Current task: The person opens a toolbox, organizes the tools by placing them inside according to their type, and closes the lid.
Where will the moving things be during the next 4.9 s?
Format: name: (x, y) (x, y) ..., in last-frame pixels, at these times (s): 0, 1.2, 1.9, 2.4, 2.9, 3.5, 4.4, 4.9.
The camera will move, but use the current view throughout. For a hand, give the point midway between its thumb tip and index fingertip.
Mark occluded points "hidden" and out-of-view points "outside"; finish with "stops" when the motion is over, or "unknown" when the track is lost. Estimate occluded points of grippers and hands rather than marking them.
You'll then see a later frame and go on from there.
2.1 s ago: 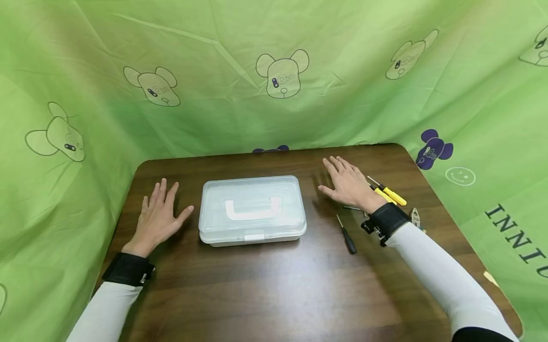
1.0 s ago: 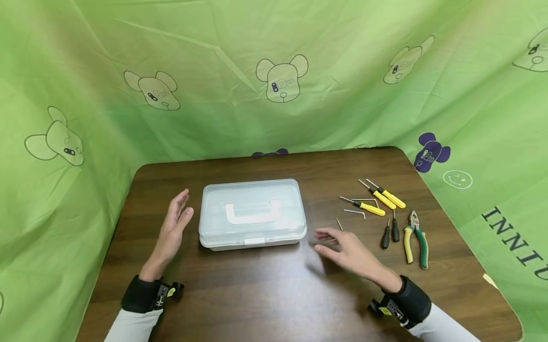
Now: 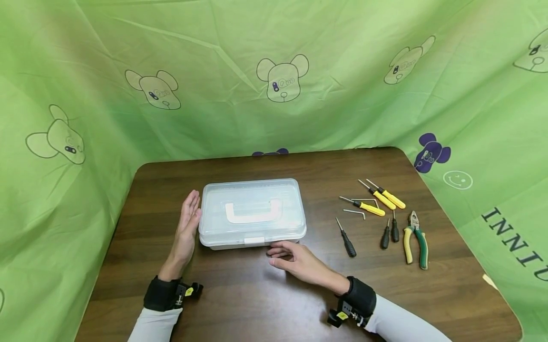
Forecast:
left hand: (200, 200) (210, 201) stops
right hand: (274, 255) (260, 247) (256, 245) (256, 245) (256, 244) (256, 244) (256, 247) (257, 253)

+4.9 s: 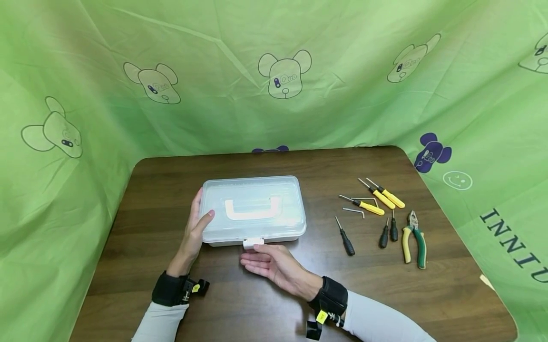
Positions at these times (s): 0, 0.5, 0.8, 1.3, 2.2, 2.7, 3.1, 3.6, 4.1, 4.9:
left hand: (211, 199) (211, 199) (210, 200) (210, 199) (199, 201) (198, 205) stops
right hand: (256, 250) (258, 256) (264, 260) (284, 257) (311, 219) (304, 213) (293, 217) (286, 219) (287, 216) (288, 204)

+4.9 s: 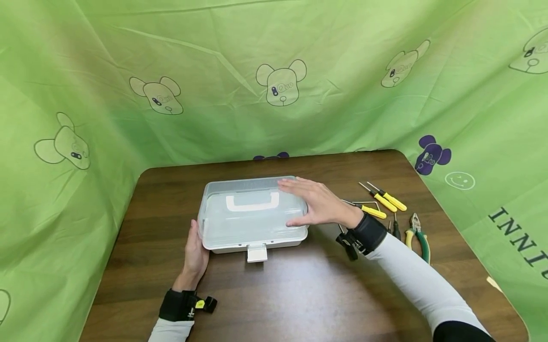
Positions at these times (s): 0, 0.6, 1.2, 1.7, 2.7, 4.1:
white toolbox with clear lid: (254, 214) (253, 211) (254, 209) (253, 205) (253, 199) (255, 198)
right hand: (288, 207) (287, 194) (285, 179) (286, 165) (291, 142) (300, 152)

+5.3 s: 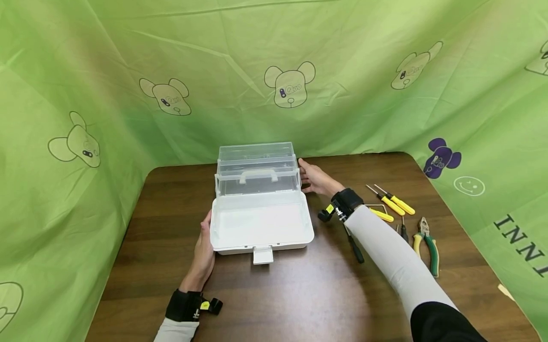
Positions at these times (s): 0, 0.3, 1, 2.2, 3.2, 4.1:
right hand: (302, 165) (303, 168) (305, 173) (337, 197) (361, 232) (362, 243)

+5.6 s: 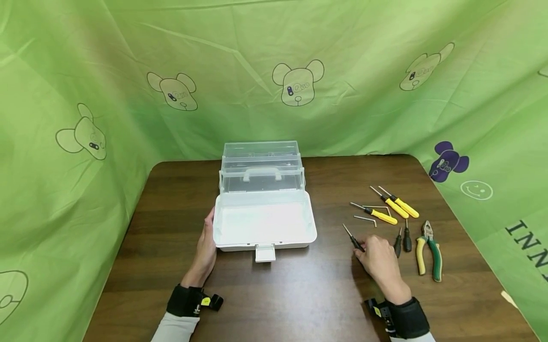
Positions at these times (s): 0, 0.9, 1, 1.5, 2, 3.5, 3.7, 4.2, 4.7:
black-handled screwdriver: (356, 243) (352, 242) (352, 241) (354, 237) (349, 233) (334, 182) (329, 176) (306, 156) (294, 144)
right hand: (364, 250) (363, 250) (363, 250) (363, 246) (358, 241) (343, 184) (338, 176) (318, 157) (306, 147)

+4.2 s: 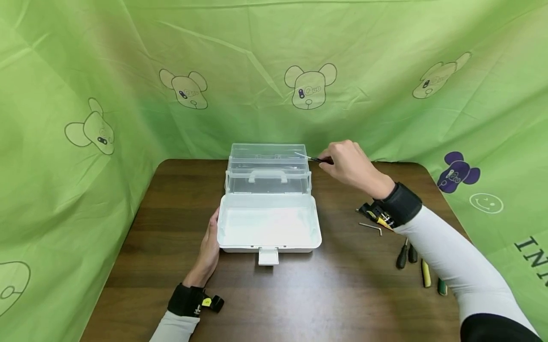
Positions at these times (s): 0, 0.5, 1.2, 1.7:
black-handled screwdriver: (315, 160) (303, 147) (288, 141) (282, 147)
right hand: (326, 161) (315, 151) (303, 143) (297, 148)

